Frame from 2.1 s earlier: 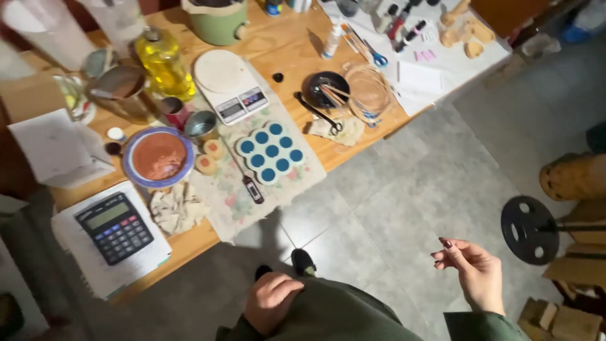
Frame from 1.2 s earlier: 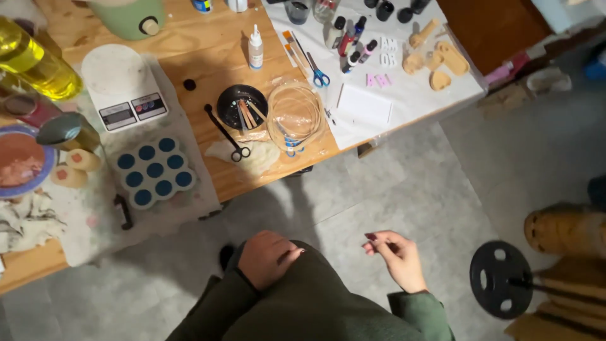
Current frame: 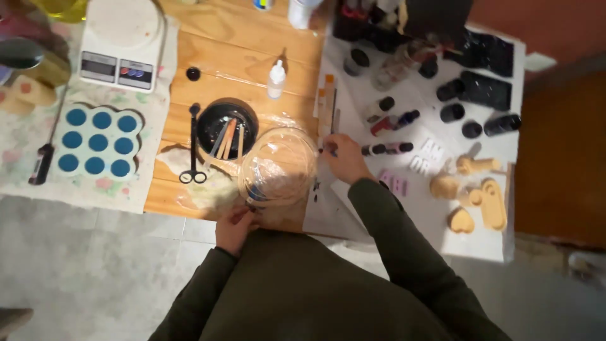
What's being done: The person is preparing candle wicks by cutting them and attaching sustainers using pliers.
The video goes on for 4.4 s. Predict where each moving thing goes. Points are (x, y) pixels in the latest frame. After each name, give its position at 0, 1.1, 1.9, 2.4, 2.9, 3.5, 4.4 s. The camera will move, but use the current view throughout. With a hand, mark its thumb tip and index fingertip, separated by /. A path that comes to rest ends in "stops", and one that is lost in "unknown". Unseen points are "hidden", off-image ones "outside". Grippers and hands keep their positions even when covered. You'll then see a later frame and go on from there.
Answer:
blue-handled scissors: (255, 189) (252, 194) (239, 211) (224, 231) (201, 208) (201, 188) (201, 188)
large coil of wick: (279, 167) (277, 167) (277, 168) (276, 173) (277, 173) (277, 172) (275, 180)
left hand: (250, 212)/(251, 208) (263, 207)/(239, 196) (244, 220)/(229, 217) (227, 242)/(217, 234) (204, 224)/(194, 215) (242, 212)/(239, 213) (249, 214)/(243, 215)
right hand: (326, 152)/(327, 143) (317, 144)/(315, 139) (317, 143)/(316, 135) (318, 143)/(317, 136) (317, 142)/(317, 135) (319, 140)/(317, 138) (321, 136)/(317, 134)

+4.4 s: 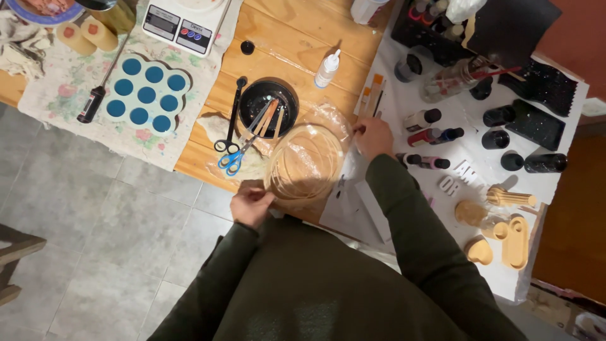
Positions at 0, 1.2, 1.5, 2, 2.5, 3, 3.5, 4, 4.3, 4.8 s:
large coil of wick: (305, 165) (281, 184) (279, 184) (281, 181) (317, 150) (344, 133) (319, 144) (318, 148) (317, 145) (315, 143)
thin looped length of wick: hidden (281, 184) (279, 185) (281, 183) (317, 178) (323, 165) (257, 142) (216, 170) (228, 181) (262, 171)
left hand: (271, 193)/(264, 193) (241, 213)/(239, 215) (241, 213)/(239, 215) (238, 211)/(239, 211) (303, 202)/(316, 185) (327, 160)/(333, 152) (228, 162)/(243, 156) (205, 185)/(209, 172) (235, 221)/(236, 208) (230, 222)/(237, 213)
right hand: (358, 131)/(355, 129) (304, 221)/(294, 206) (295, 222)/(292, 211) (293, 215)/(292, 210) (367, 161)/(352, 162) (364, 170)/(351, 161) (359, 143)/(348, 144) (357, 144)/(345, 144) (348, 142)/(343, 141) (347, 161)/(354, 146)

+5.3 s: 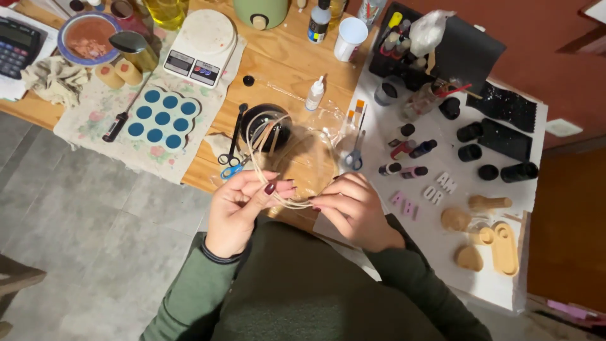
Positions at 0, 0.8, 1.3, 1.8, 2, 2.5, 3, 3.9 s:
blue-handled scissors: (236, 169) (236, 169) (236, 169) (217, 171) (216, 171) (219, 146) (201, 169) (201, 169)
thin looped length of wick: (287, 163) (201, 246) (106, 251) (76, 221) (73, 214) (73, 208) (63, 216) (47, 222)
left hand: (266, 188)/(272, 176) (232, 258)/(226, 243) (145, 241)/(148, 233) (107, 217)/(114, 208) (105, 213)/(113, 204) (105, 208)/(111, 200) (95, 216)/(102, 207) (80, 219)/(86, 211)
right hand: (318, 207)/(316, 200) (267, 243)/(265, 241) (225, 186)/(222, 184) (219, 177)/(212, 175) (219, 180)/(213, 178) (202, 157)/(212, 152) (218, 129)/(224, 134) (222, 128)/(228, 131)

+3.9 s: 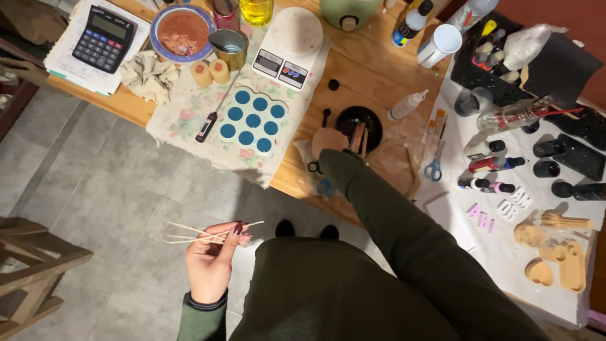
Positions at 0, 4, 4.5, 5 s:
thin looped length of wick: (208, 233) (241, 175) (283, 213) (412, 229)
left hand: (237, 232)/(239, 223) (258, 168)/(256, 165) (296, 212)/(295, 204) (423, 218)/(431, 214)

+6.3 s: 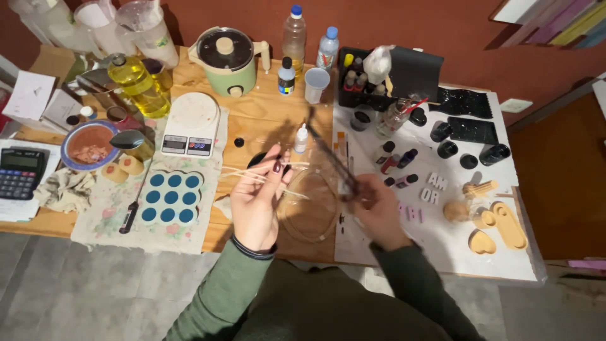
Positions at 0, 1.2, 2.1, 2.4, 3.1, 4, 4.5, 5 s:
thin looped length of wick: (263, 178) (258, 180) (259, 183) (263, 184) (256, 212) (297, 210) (247, 181) (220, 189)
black wick trimmer: (333, 159) (323, 202) (323, 207) (379, 180) (362, 197) (299, 207) (259, 167) (228, 172)
left hand: (276, 173)/(276, 164) (271, 167)/(275, 163) (273, 171)/(274, 169) (275, 170)/(280, 168) (276, 213)/(282, 210) (325, 229)/(332, 228) (283, 202)/(289, 204) (252, 206)/(257, 210)
right hand: (349, 203)/(351, 185) (356, 238)/(343, 221) (350, 246)/(346, 233) (364, 226)/(369, 214) (373, 239)/(371, 227) (340, 253)/(334, 234) (390, 233)/(386, 220) (321, 256)/(317, 250)

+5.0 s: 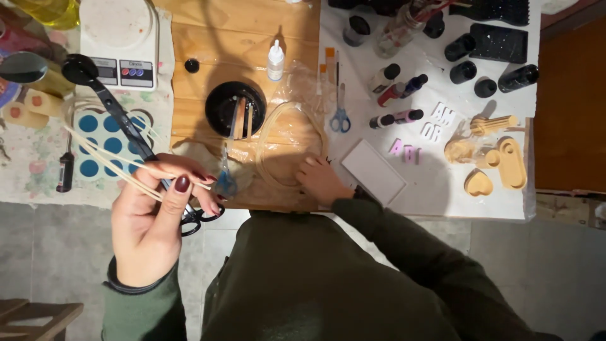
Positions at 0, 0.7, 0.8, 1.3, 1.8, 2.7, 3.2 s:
thin looped length of wick: (123, 161) (122, 156) (125, 154) (120, 209) outside (201, 335) (200, 272)
black wick trimmer: (131, 131) (130, 135) (136, 132) (126, 192) outside (197, 331) (199, 274)
left hand: (184, 179)/(196, 182) (179, 183)/(189, 184) (183, 183)/(196, 186) (175, 240)/(188, 236) outside (223, 327)/(225, 324) (220, 271)/(221, 272)
right hand: (303, 184)/(299, 177) (309, 174)/(304, 170) (304, 178)/(299, 173) (335, 179)/(331, 169) (427, 238)/(417, 238) (289, 222)/(288, 220) (279, 168)/(285, 167)

